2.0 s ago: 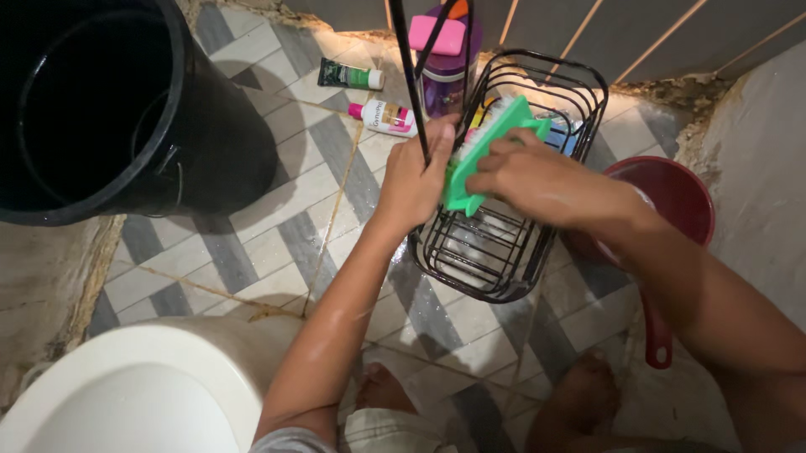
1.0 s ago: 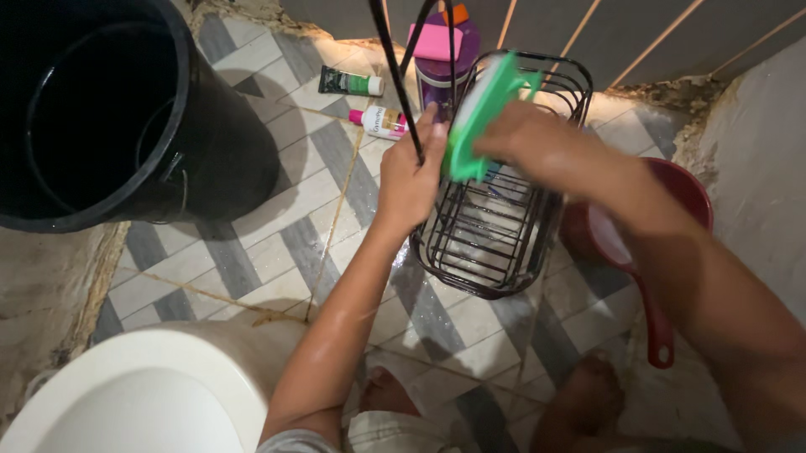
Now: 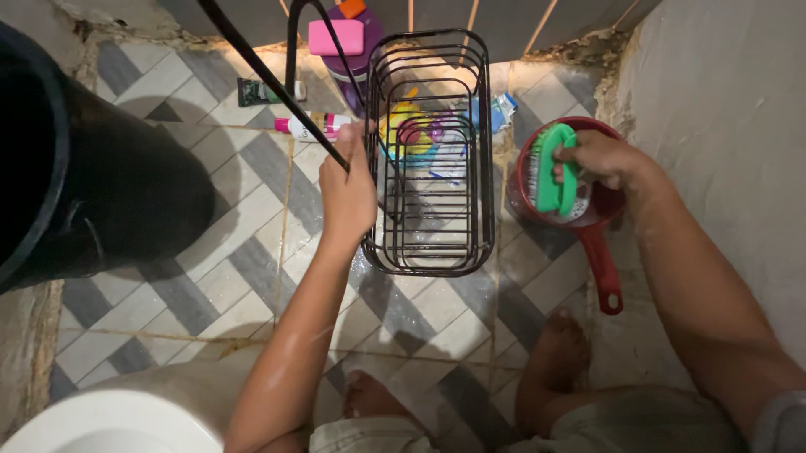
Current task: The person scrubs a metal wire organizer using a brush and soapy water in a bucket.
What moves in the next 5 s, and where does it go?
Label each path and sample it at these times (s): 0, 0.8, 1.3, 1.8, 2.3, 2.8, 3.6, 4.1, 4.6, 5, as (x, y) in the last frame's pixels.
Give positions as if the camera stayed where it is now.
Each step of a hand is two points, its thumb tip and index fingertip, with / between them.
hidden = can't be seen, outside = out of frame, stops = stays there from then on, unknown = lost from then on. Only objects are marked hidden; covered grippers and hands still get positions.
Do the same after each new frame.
black wire organizer: (428, 154) (433, 161) (432, 159) (421, 154) (428, 158) (433, 170) (428, 176) stops
green scrub brush: (554, 170) (569, 179) (384, 229) (373, 219) (387, 225) (391, 189) (385, 123) (392, 121) (395, 89) (405, 47)
left hand: (348, 127)/(367, 129) (362, 133)/(375, 124) (348, 143)/(376, 119) (334, 142)/(369, 122) (351, 143)/(376, 116) (353, 145)/(376, 120) (350, 151)/(362, 114) (354, 150)/(365, 115) (361, 152)/(372, 111) (347, 150)/(361, 115)
right hand: (555, 152)/(551, 161) (556, 156)/(563, 170) (415, 282)/(398, 258) (387, 264)/(385, 246) (401, 246)/(410, 250) (400, 200)/(397, 200) (390, 129)/(391, 128) (386, 137)/(401, 141) (388, 105)/(404, 98) (395, 60)/(405, 56)

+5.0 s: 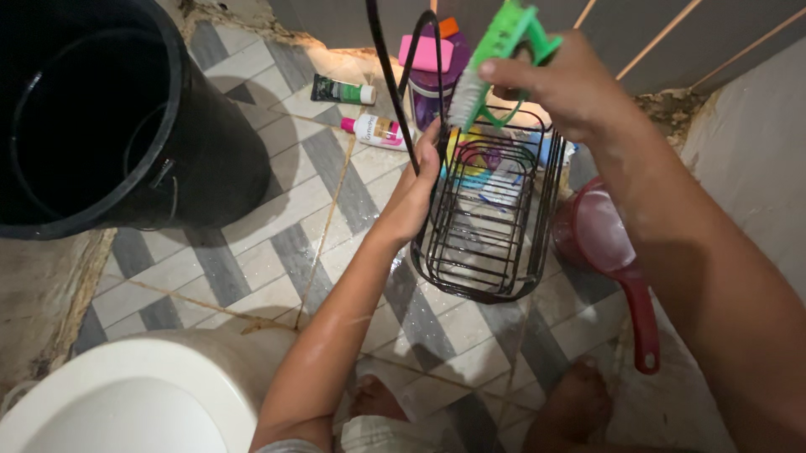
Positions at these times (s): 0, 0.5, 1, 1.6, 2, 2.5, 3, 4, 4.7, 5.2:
black wire organizer: (486, 186) (494, 188) (495, 186) (507, 190) (498, 184) (499, 186) (494, 184) (501, 183) (510, 189) (508, 188)
green scrub brush: (499, 63) (512, 69) (516, 59) (492, 88) (507, 69) (499, 61) (494, 98) (557, 43) (562, 84) (562, 99)
left hand: (427, 148)/(435, 120) (443, 150)/(443, 120) (441, 154)/(434, 111) (461, 162)/(448, 117) (441, 153)/(431, 115) (447, 158)/(440, 112) (435, 153)/(429, 116) (447, 161)/(439, 120) (465, 163)/(451, 121) (459, 159)/(443, 120)
right hand: (489, 73)/(496, 71) (494, 97)/(500, 81) (517, 70)/(504, 80) (474, 100)/(467, 113) (493, 87)/(483, 105) (481, 85)/(469, 95) (485, 116)/(477, 124) (546, 53)/(531, 60) (508, 99)/(515, 94) (497, 114)/(516, 98)

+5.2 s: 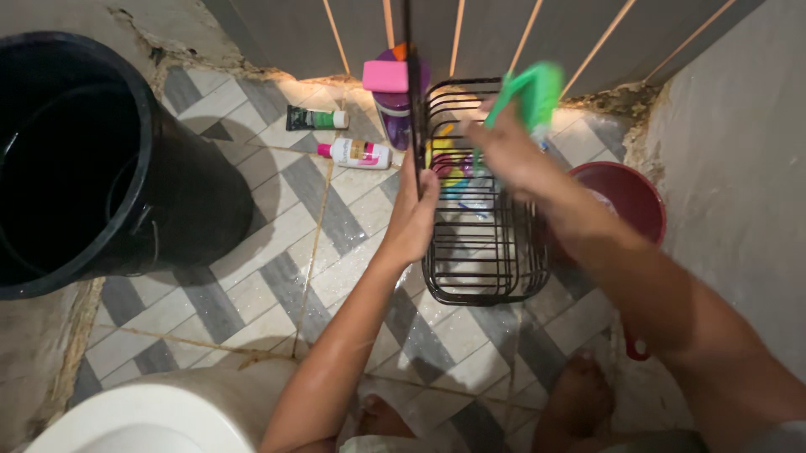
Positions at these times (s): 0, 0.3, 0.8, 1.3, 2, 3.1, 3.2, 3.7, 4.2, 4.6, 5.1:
black wire organizer: (484, 193) (490, 196) (471, 183) (475, 193) (468, 196) (464, 198) (465, 201) (468, 205) (464, 214) (460, 234) (454, 241)
green scrub brush: (526, 103) (618, 38) (600, 192) (580, 218) (565, 114) (429, 96) (437, 59) (428, 85) (407, 85) (392, 160) (400, 174)
left hand: (433, 169)/(415, 133) (450, 177)/(429, 135) (399, 171)/(395, 125) (412, 161)/(408, 107) (401, 162)/(409, 117) (400, 171)/(408, 126) (404, 170)/(412, 130) (403, 174)/(418, 133) (383, 187)/(413, 138) (356, 167)/(388, 105) (355, 184)/(384, 99)
right hand: (467, 123)/(484, 105) (586, 44)/(598, 29) (586, 167)/(584, 191) (573, 207)/(571, 214) (570, 138)/(576, 130) (412, 115)/(420, 61) (425, 90)/(432, 32) (409, 114)/(416, 48) (396, 145)/(409, 52) (380, 196)/(390, 141) (392, 207)/(406, 161)

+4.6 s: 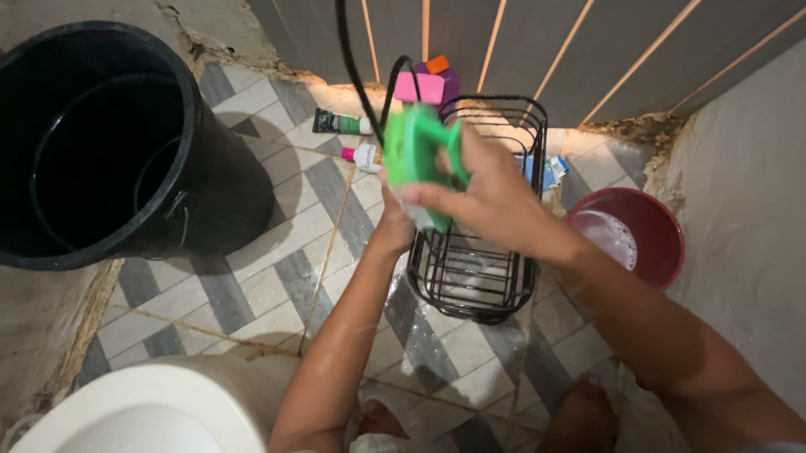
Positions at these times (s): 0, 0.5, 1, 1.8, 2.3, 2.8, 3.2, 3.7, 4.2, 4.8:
black wire organizer: (476, 242) (472, 247) (472, 230) (471, 219) (477, 208) (487, 205) (484, 206) (485, 216) (477, 243) (485, 225)
green scrub brush: (421, 164) (424, 179) (432, 160) (441, 151) (508, 111) (612, 230) (589, 245) (623, 99) (424, 104) outside
left hand: (382, 169)/(416, 114) (383, 184)/(414, 108) (396, 175)/(412, 106) (401, 171)/(413, 118) (411, 167)/(422, 120) (421, 171)/(434, 122) (416, 176)/(429, 125) (429, 173)/(437, 109) (438, 181)/(447, 157) (447, 172)/(441, 184)
right hand: (407, 196)/(419, 146) (415, 209)/(430, 167) (430, 196)/(458, 178) (432, 185)/(461, 165) (498, 137)/(495, 118) (604, 213)/(599, 214) (577, 230)/(575, 238) (633, 123)/(659, 101) (378, 128)/(442, 74) (446, 3)/outside

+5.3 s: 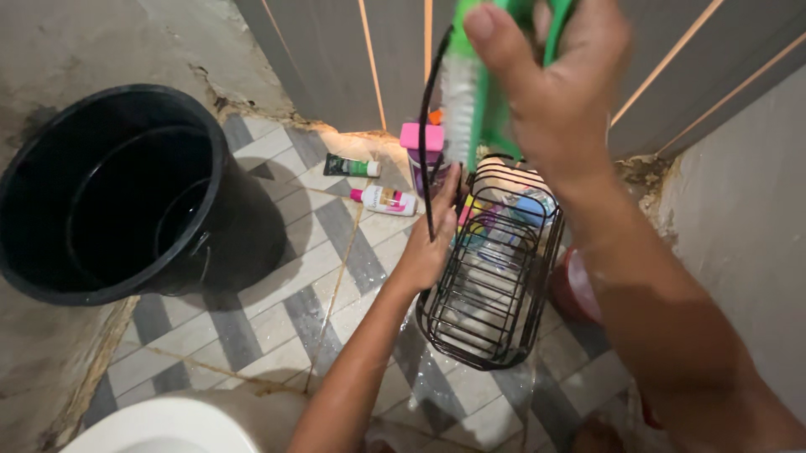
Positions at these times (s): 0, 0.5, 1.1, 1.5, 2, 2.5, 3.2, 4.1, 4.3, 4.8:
black wire organizer: (491, 258) (493, 280) (466, 281) (450, 255) (458, 267) (449, 247) (462, 247) (455, 234) stops
green scrub brush: (479, 78) (456, 92) (540, 192) (565, 155) (538, 233) (545, 216) (593, 278) (536, 226) (470, 238) (451, 253)
left hand: (453, 216)/(451, 172) (447, 221)/(457, 184) (397, 209)/(408, 161) (364, 210)/(366, 154) (385, 216)/(405, 166) (409, 239)/(419, 231) (413, 241)/(423, 238) (413, 234)/(420, 214) (412, 236)/(418, 216) (417, 235)/(425, 222)
right hand: (482, 23)/(515, 18) (444, 67)/(482, 63) (539, 265)/(519, 202) (525, 229)/(524, 169) (517, 204)/(514, 196) (535, 173)/(543, 177) (599, 260)/(594, 270) (572, 213)/(552, 212) (495, 218)/(487, 232) (473, 229)/(453, 236)

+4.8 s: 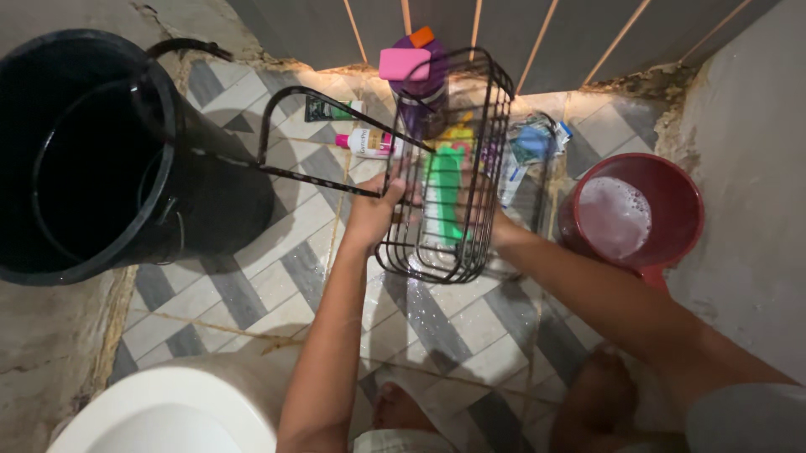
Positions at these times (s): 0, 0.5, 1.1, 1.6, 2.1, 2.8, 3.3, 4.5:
black wire organizer: (447, 170) (459, 165) (459, 168) (454, 168) (461, 166) (461, 164) (462, 166) (479, 179)
green scrub brush: (445, 196) (452, 194) (457, 189) (462, 208) (479, 171) (476, 209) (480, 198) (599, 215)
left hand: (402, 180)/(411, 165) (408, 176)/(416, 159) (409, 180)/(418, 162) (404, 182)/(409, 165) (409, 179)/(416, 161) (410, 178)/(416, 160) (411, 180)/(416, 160) (427, 181)/(437, 174)
right hand: (467, 168)/(446, 178) (471, 173)/(449, 181) (478, 166)/(460, 171) (480, 184)/(475, 193) (498, 154)/(485, 164) (489, 191)/(477, 200) (482, 185)/(473, 188) (590, 214)/(606, 235)

